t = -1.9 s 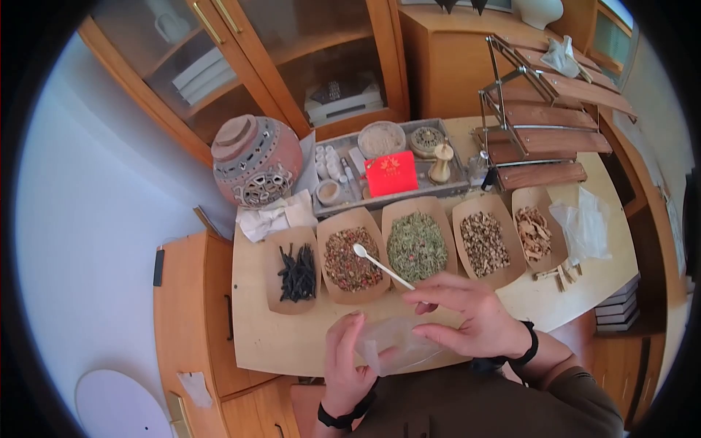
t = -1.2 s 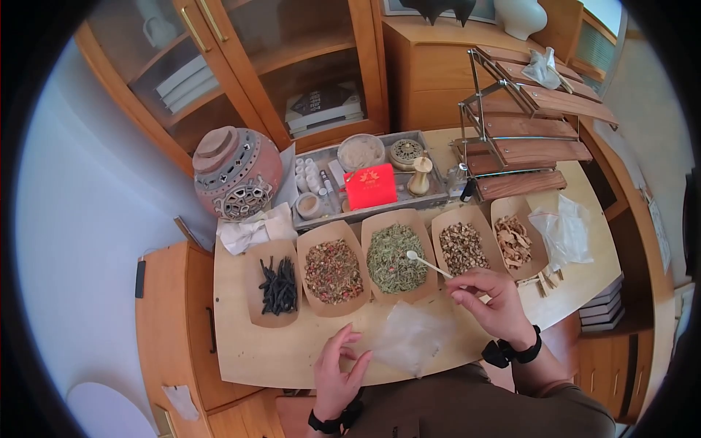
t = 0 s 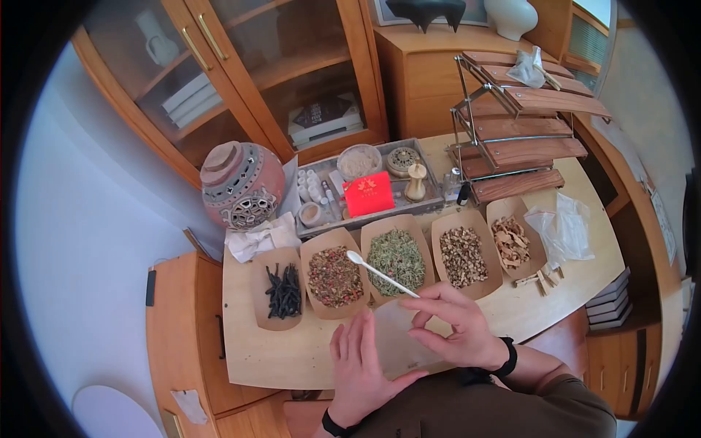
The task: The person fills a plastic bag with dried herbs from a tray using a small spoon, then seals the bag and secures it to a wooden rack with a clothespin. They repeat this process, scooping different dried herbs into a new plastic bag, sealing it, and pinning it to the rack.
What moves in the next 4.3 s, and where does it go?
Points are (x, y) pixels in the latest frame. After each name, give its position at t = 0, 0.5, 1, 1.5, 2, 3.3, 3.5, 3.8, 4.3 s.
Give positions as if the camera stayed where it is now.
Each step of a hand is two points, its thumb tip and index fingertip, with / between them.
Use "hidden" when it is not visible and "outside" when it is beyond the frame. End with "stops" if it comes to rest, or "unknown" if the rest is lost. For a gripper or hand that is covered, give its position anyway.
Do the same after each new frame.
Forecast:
small white spoon: (382, 275) (357, 301) (375, 283) (447, 251) (460, 242) (423, 261) (426, 260) (423, 262) (411, 267)
small translucent plastic bag: (399, 337) (391, 345) (388, 342) (363, 350) (361, 354) (415, 347) (411, 339) (388, 349) (392, 337)
left hand: (416, 364)/(371, 314) (409, 365)/(362, 311) (401, 364)/(356, 312) (388, 366)/(349, 320) (382, 372)/(337, 325) (416, 371)/(418, 306) (414, 366)/(410, 299) (401, 369)/(369, 317) (404, 352)/(358, 317)
right hand: (414, 335)/(404, 305) (409, 345)/(394, 317) (426, 334)/(403, 312) (471, 290)/(463, 278) (480, 280)/(472, 268) (447, 271)/(438, 272) (450, 271)/(437, 263) (451, 271)/(441, 268) (434, 295)/(430, 276)

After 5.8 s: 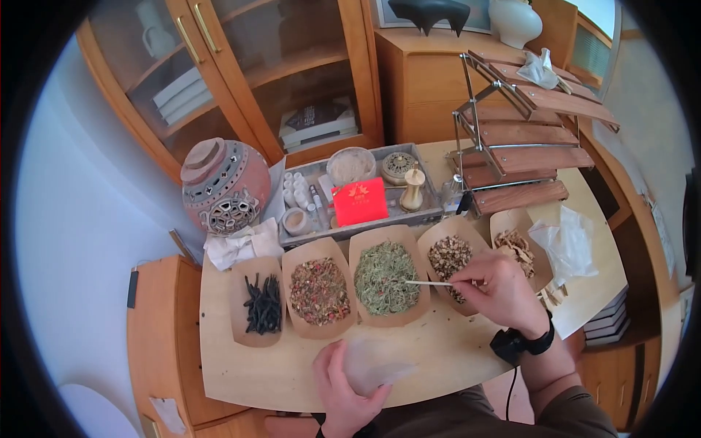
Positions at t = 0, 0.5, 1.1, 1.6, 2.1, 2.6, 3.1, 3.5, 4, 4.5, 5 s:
small white spoon: (427, 283) (411, 270) (415, 270) (406, 268) (415, 257) (394, 326) (396, 317) (392, 313) (391, 285) (368, 261) (392, 268)
left hand: (384, 381)/(341, 343) (387, 380)/(344, 344) (384, 375)/(344, 343) (385, 374)/(340, 341) (390, 370)/(340, 339) (393, 369)/(340, 339) (390, 368)/(340, 338) stops
right hand: (460, 287)/(456, 284) (438, 270)/(434, 265) (446, 267)/(445, 266) (435, 263)/(432, 261) (444, 247)/(444, 244) (438, 315)/(437, 306) (440, 299)/(431, 290) (430, 300)/(432, 292) (440, 276)/(434, 268) (405, 253)/(406, 248) (431, 261)/(432, 254)

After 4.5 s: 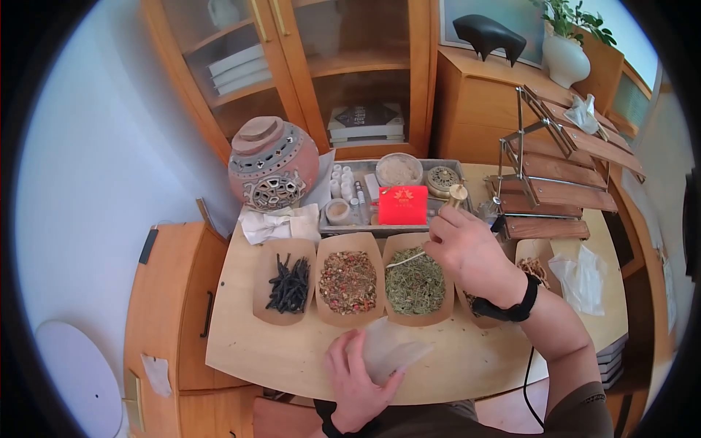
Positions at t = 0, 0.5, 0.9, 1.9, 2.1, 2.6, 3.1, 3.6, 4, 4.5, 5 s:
small white spoon: (406, 260) (428, 269) (426, 283) (455, 254) (461, 254) (440, 277) (443, 268) (441, 271) stops
right hand: (442, 258)/(443, 254) (464, 269)/(466, 263) (460, 282)/(464, 277) (486, 256)/(489, 255) (489, 254)/(493, 253) (463, 273)/(463, 273) (467, 263)/(465, 263) stops

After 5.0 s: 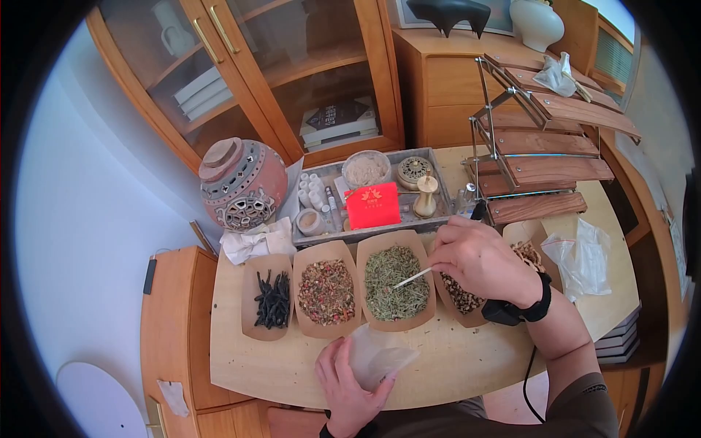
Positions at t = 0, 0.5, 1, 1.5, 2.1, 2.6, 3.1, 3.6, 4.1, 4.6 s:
small white spoon: (412, 278) (412, 279) (410, 284) (404, 298) (413, 274) (418, 271) (403, 325) (438, 278) (442, 287) (434, 290)
right hand: (439, 268)/(439, 268) (440, 270)/(440, 271) (438, 274)/(435, 272) (432, 289)/(428, 287) (451, 266)/(449, 265) (454, 260)/(452, 257) (448, 315)/(452, 307) (477, 278)/(479, 272) (475, 291)/(480, 287) (465, 289)/(469, 286)

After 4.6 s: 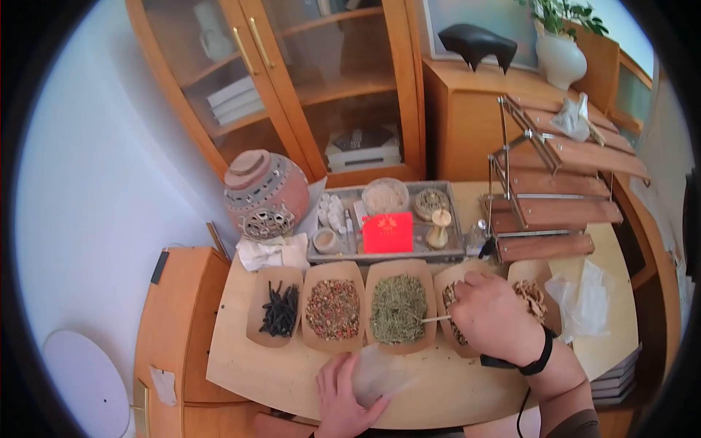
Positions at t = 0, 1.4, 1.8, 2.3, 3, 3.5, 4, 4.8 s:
small white spoon: (436, 319) (411, 344) (440, 299) (422, 307) (420, 299) (396, 340) (396, 344) (437, 310)
right hand: (465, 320)/(470, 318) (454, 339)/(456, 335) (471, 301)/(474, 300) (448, 309)/(450, 307) (461, 293)/(460, 293) (437, 333)/(437, 329) (434, 344)/(437, 336) (473, 304)/(474, 300)

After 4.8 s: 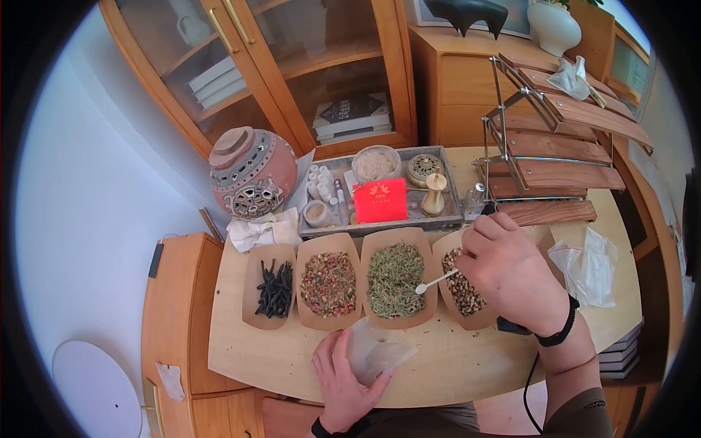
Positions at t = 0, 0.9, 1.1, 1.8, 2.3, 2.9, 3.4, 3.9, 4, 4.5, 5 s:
small white spoon: (437, 280) (430, 294) (429, 296) (423, 306) (412, 310) (412, 293) (411, 296) (429, 300) (433, 301) (408, 300) (423, 289)
small translucent plastic bag: (380, 350) (382, 351) (382, 351) (382, 351) (378, 352) (373, 353) (360, 364) (354, 375) (358, 376) (360, 366) (366, 362)
right hand: (475, 272)/(476, 268) (469, 286)/(469, 281) unknown

